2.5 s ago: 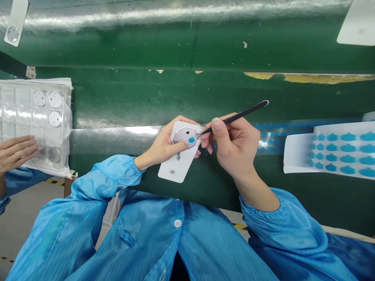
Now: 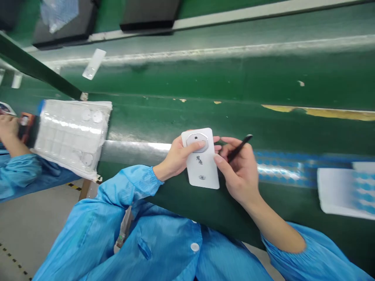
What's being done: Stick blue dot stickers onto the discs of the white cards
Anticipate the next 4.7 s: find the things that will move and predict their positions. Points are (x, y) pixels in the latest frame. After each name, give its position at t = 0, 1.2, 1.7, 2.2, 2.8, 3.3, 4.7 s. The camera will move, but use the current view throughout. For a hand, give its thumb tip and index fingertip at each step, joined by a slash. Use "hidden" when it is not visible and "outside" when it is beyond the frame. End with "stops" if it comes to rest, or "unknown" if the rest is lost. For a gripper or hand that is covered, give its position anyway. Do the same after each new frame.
black tweezers: (237, 150) (290, 124) (258, 139) (254, 140) (264, 140) (270, 151) (272, 153)
white card with disc: (200, 158) (283, 35) stops
white card with disc: (94, 64) (94, 64) (94, 56) (95, 33) (196, 158) (205, 172) (206, 171)
blue dot sticker: hidden hidden hidden hidden (231, 158) (221, 163) (222, 164)
left hand: (208, 141)/(206, 134) (108, 67)/(89, 64) unknown
right hand: (214, 155)/(218, 142) (276, 124)/(262, 123) (243, 141)/(237, 148) (241, 143)/(235, 149) (250, 142)/(243, 148) (246, 151)/(241, 157) (244, 152)/(240, 158)

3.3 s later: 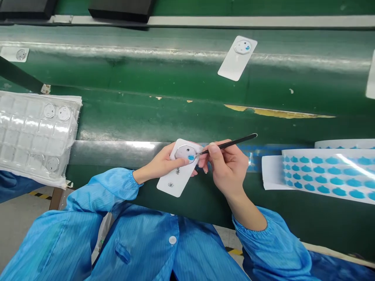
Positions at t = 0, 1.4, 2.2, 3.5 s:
black tweezers: (227, 144) (229, 146) hidden (210, 146)
white card with disc: (179, 167) (179, 167) (185, 162) (185, 161)
blue dot sticker: (191, 158) (192, 158) (191, 150) (189, 148)
left hand: (194, 162)/(197, 147) (195, 163)/(198, 148) (193, 154)/(192, 139) (190, 152)/(191, 140)

